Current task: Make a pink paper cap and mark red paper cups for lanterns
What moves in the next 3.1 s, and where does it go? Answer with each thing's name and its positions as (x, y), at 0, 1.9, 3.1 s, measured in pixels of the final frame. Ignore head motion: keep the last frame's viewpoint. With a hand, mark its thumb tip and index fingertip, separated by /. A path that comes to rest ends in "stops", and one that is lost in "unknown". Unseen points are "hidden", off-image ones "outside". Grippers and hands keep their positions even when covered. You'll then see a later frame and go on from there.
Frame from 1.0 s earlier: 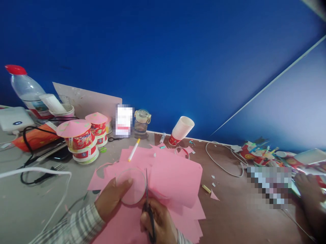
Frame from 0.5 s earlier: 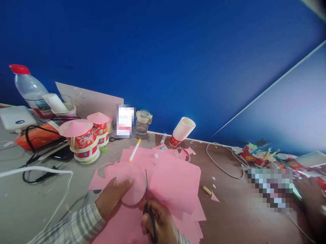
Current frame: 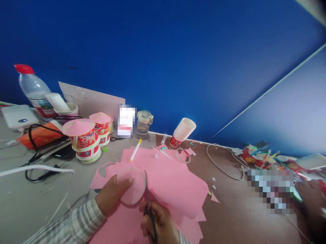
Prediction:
black-handled scissors: (148, 203) (176, 180) (166, 190)
pink paper circle: (132, 185) (132, 186) (144, 191)
pink paper sheet with cutout: (178, 184) (189, 182) (187, 179)
left hand: (133, 179)/(138, 171) (133, 181)/(136, 174) (147, 207)/(152, 200)
right hand: (141, 218)/(142, 212) (180, 181)/(166, 180) (156, 194)/(160, 184)

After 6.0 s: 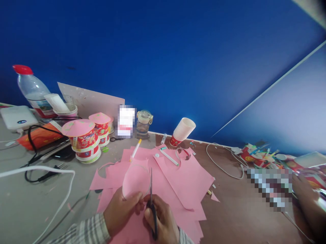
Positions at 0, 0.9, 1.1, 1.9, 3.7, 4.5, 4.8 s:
left hand: (142, 193)/(141, 204) (142, 193)/(141, 205) (141, 193)/(140, 204) (139, 191)/(139, 204) (136, 195)/(133, 208) stops

